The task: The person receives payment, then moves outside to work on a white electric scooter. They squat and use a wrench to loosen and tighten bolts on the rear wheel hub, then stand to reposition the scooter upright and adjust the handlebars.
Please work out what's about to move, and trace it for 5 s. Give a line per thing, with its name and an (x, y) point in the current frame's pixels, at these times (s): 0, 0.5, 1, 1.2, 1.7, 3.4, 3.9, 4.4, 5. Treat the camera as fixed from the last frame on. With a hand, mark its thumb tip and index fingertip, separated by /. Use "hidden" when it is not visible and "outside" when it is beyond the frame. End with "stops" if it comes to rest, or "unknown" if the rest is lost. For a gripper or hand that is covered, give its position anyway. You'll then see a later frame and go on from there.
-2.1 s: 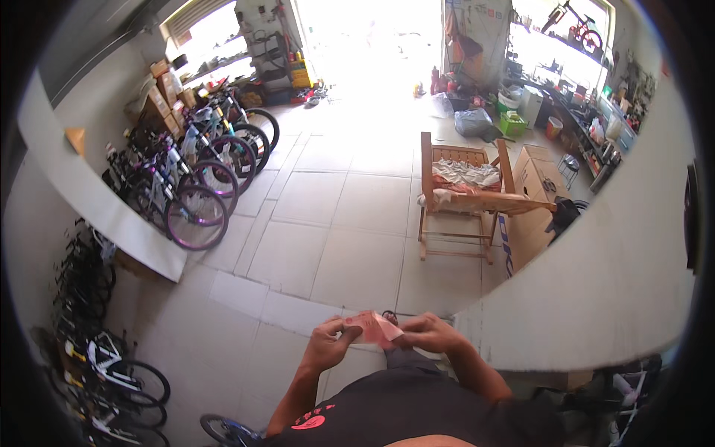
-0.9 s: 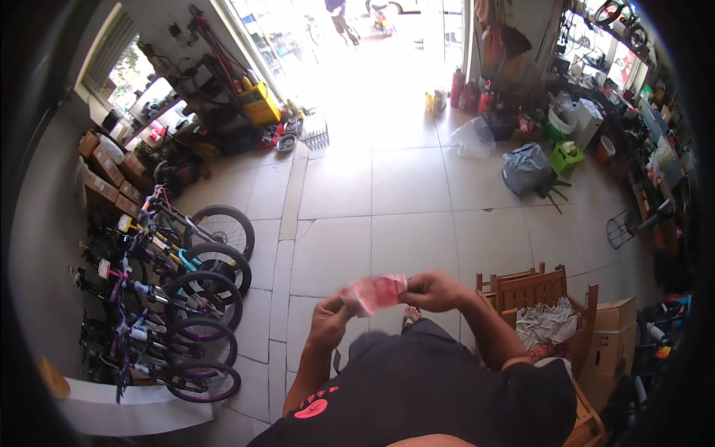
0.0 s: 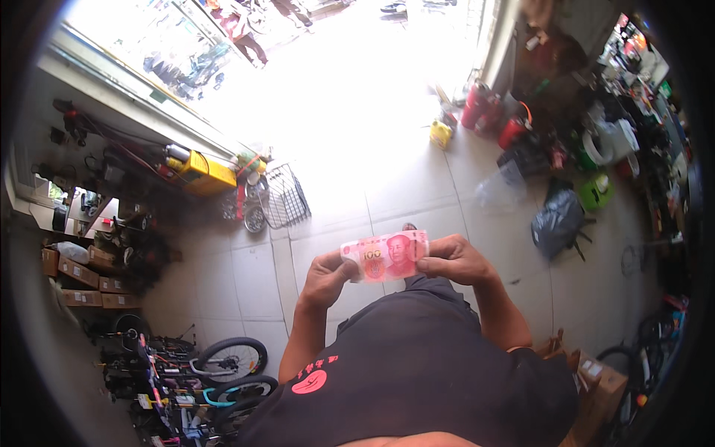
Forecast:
pink 100-yuan banknote: (385, 256) (321, 97) (304, 30) (297, 20) (292, 5) outside outside hidden hidden
left hand: (356, 259)/(365, 256) (310, 101)/(317, 104) (291, 30)/(297, 33) (290, 22)/(294, 22) (289, 13)/(291, 13) outside outside (304, 1)/(305, 3) outside
right hand: (421, 262)/(417, 265) (339, 79)/(341, 89) (317, 24)/(319, 29) (306, 13)/(308, 17) outside (326, 13)/(328, 17) outside (357, 10)/(358, 12) outside/(375, 1)

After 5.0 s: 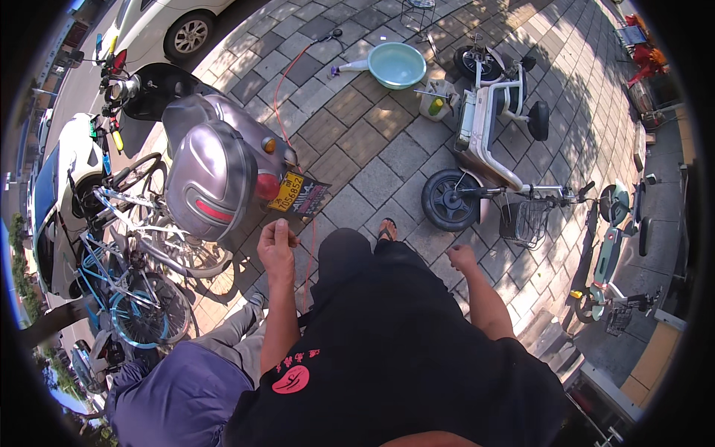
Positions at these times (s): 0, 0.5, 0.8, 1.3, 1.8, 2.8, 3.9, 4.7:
tire inflator gun with gauge and orange air hose: (332, 35) (332, 35) (332, 35) (332, 35) (332, 35) (332, 35) (332, 35) (349, 38)
left hand: (279, 220)/(285, 223) (269, 64)/(270, 71) (266, 16)/(265, 23) outside outside (482, 7)/(478, 9) (450, 47)/(450, 51) (445, 49)/(446, 53)
right hand: (451, 252)/(452, 255) (438, 143)/(440, 150) (416, 143)/(417, 151) (391, 24)/(390, 32) (333, 64)/(327, 68) (418, 21)/(416, 25) (363, 46)/(358, 50) (356, 45)/(355, 46)

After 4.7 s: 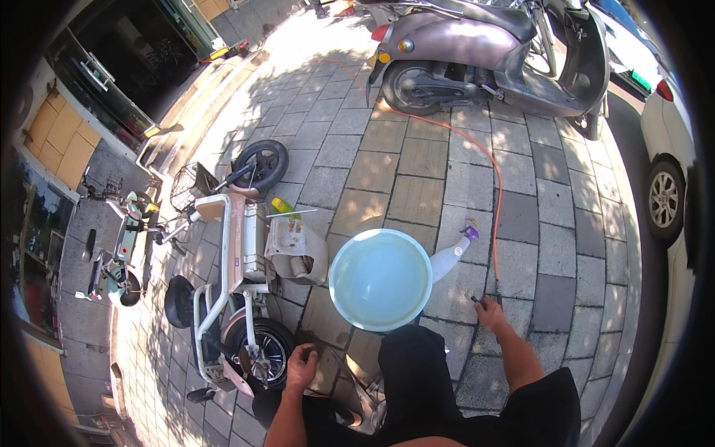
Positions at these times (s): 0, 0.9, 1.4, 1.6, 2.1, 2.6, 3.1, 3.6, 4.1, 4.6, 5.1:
tire inflator gun with gauge and orange air hose: (494, 302) (469, 349) (280, 423) (277, 445) outside outside outside outside outside outside outside
left hand: (315, 352)/(313, 346) (334, 369)/(327, 351) (328, 374)/(320, 357) (329, 381)/(322, 364) (325, 368)/(326, 358) (302, 371)/(312, 361) (310, 385)/(306, 375) (305, 369)/(309, 360) (310, 384)/(311, 374) (301, 375)/(293, 364) (242, 374)/(245, 371)
right hand: (477, 304)/(480, 306) (492, 222)/(475, 229) (250, 299)/(253, 303) (248, 343)/(250, 347) (260, 418)/(261, 420) outside outside outside outside (272, 446)/outside (277, 436)/(280, 436)

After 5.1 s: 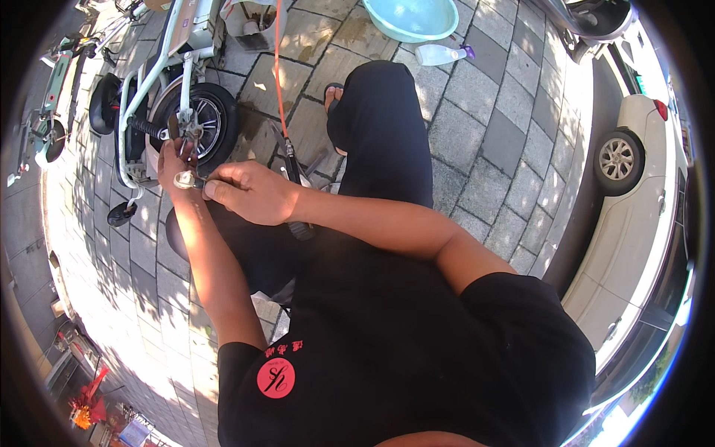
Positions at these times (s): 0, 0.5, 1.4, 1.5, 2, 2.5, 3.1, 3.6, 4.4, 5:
tire inflator gun with gauge and orange air hose: (299, 227) (295, 105) (279, 111) (278, 109) (281, 124) (286, 132) (278, 129) (277, 128) (300, 143) (294, 120)
left hand: (167, 140)/(171, 139) (191, 129)/(195, 127) (225, 133)/(224, 132) (221, 129)/(219, 127) (212, 122)/(225, 110) (214, 133)/(228, 122) (216, 140)/(229, 126) (213, 141)/(229, 129) (229, 128)/(222, 139) (228, 121)/(237, 128)
right hand: (210, 186)/(214, 195) (241, 107)/(246, 112) (236, 123)/(239, 123) (236, 123)/(239, 123) (234, 127)/(239, 132) (235, 133)/(242, 139) (216, 139)/(242, 147) (230, 142)/(236, 147) (322, 124)/(313, 122) (315, 93)/(299, 87)

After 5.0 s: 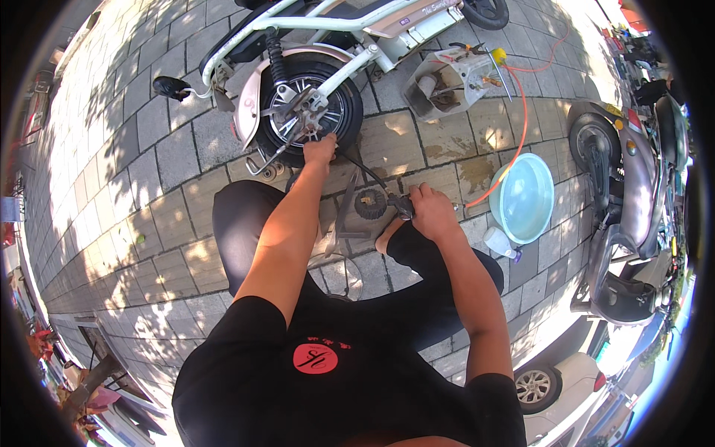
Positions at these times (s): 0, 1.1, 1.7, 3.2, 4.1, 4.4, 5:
tire inflator gun with gauge and orange air hose: (380, 203) (382, 180) (382, 180) (388, 212) (396, 201) (398, 213) (399, 215)
left hand: (332, 134)/(331, 145) (332, 135)/(335, 144) (332, 136)/(335, 143) (343, 160)/(340, 156) (350, 171)/(350, 175) (346, 156)/(351, 164) (347, 162)/(347, 166)
right hand: (417, 211)/(413, 193) (410, 197)/(418, 196) (411, 199)/(418, 194) (417, 220)/(412, 201) (351, 178)/(350, 179) stops

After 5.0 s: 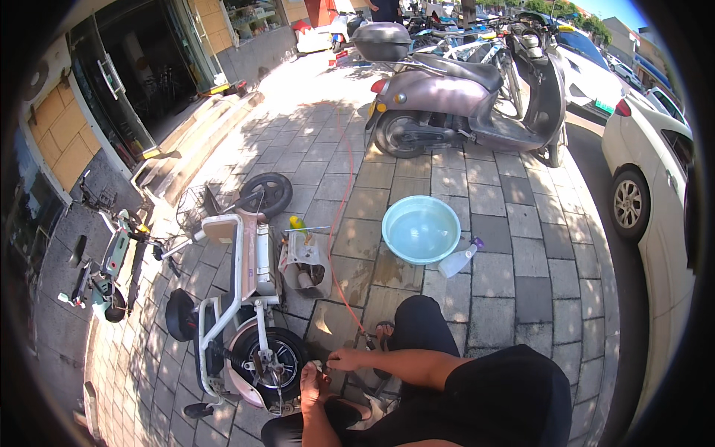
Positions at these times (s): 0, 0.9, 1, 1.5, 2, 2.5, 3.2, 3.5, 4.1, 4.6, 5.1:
tire inflator gun with gauge and orange air hose: (372, 349) (331, 374) (328, 366) (328, 355) (325, 358) (326, 363) (316, 340) (342, 344) (338, 348) stops
left hand: (309, 363)/(315, 363) (311, 378)/(314, 375) (313, 374)/(317, 371) (318, 371)/(316, 368) (312, 363)/(307, 359) (310, 369)/(307, 365) stops
right hand: (326, 365)/(328, 364) (303, 367)/(305, 359) (305, 363)/(309, 355) (310, 357)/(312, 349) (314, 363)/(313, 358) (309, 364)/(312, 360) (302, 351)/(308, 350) (315, 360)/(318, 359) (320, 367)/(324, 366) (316, 364)/(322, 362) (312, 362)/(319, 363)

